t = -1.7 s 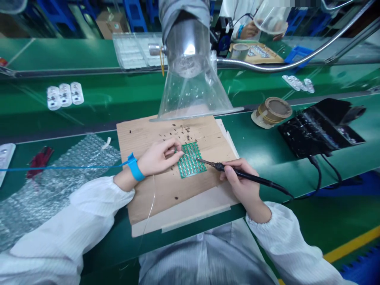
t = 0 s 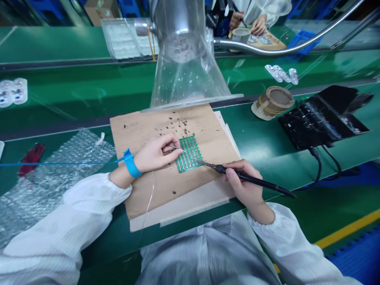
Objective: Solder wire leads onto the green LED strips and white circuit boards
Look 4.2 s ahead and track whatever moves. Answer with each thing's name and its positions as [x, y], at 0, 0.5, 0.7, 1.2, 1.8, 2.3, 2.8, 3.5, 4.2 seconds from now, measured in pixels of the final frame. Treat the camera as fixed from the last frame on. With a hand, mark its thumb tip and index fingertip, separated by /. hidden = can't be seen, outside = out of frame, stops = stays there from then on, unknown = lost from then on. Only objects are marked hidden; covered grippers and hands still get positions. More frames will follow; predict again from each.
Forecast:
black soldering iron: [239, 174] [242, 175] [243, 177] [247, 178] [238, 180] [239, 179] [235, 176] [234, 172] [234, 172]
right hand: [225, 169]/[224, 168] [230, 168]/[228, 168] [230, 170]/[228, 170] [233, 171]/[231, 170] [224, 173]/[223, 173] [226, 172]/[224, 171] [222, 169]/[221, 169] stops

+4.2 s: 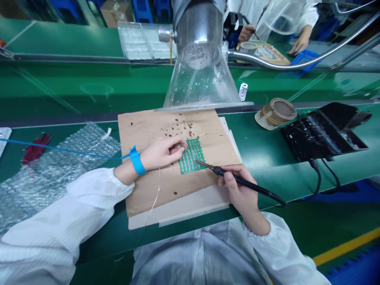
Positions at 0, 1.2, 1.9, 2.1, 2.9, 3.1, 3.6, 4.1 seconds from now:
black soldering iron: [236, 177] [239, 164] stops
right hand: [225, 172]/[223, 170] [228, 156]/[224, 159] stops

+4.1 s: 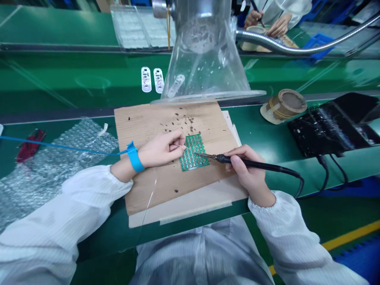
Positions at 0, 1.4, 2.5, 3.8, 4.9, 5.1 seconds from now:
right hand: [230, 156]/[227, 157] [236, 154]/[231, 155] [229, 155]/[226, 156] [229, 154]/[226, 155] [231, 153]/[228, 155] [237, 152]/[232, 153]

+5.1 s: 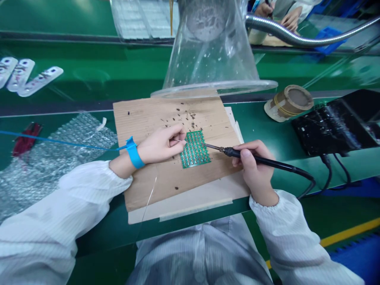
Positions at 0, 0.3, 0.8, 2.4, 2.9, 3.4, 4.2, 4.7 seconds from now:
black soldering iron: [249, 157] [248, 157] [249, 157] hidden hidden [245, 148] [248, 156] [235, 163]
thin silver solder wire: [156, 177] [157, 177] [157, 177] [161, 171] [159, 173] [150, 178] stops
green LED strip panel: [195, 149] [194, 148] [194, 148] [191, 143] [193, 147] [188, 148] [187, 151] [186, 151]
left hand: [182, 145]/[180, 143] [183, 144]/[181, 142] [183, 144]/[181, 142] [187, 136]/[189, 131] [189, 139]/[187, 140] [181, 139]/[184, 143] [181, 146]/[176, 151] [176, 146]/[166, 152]

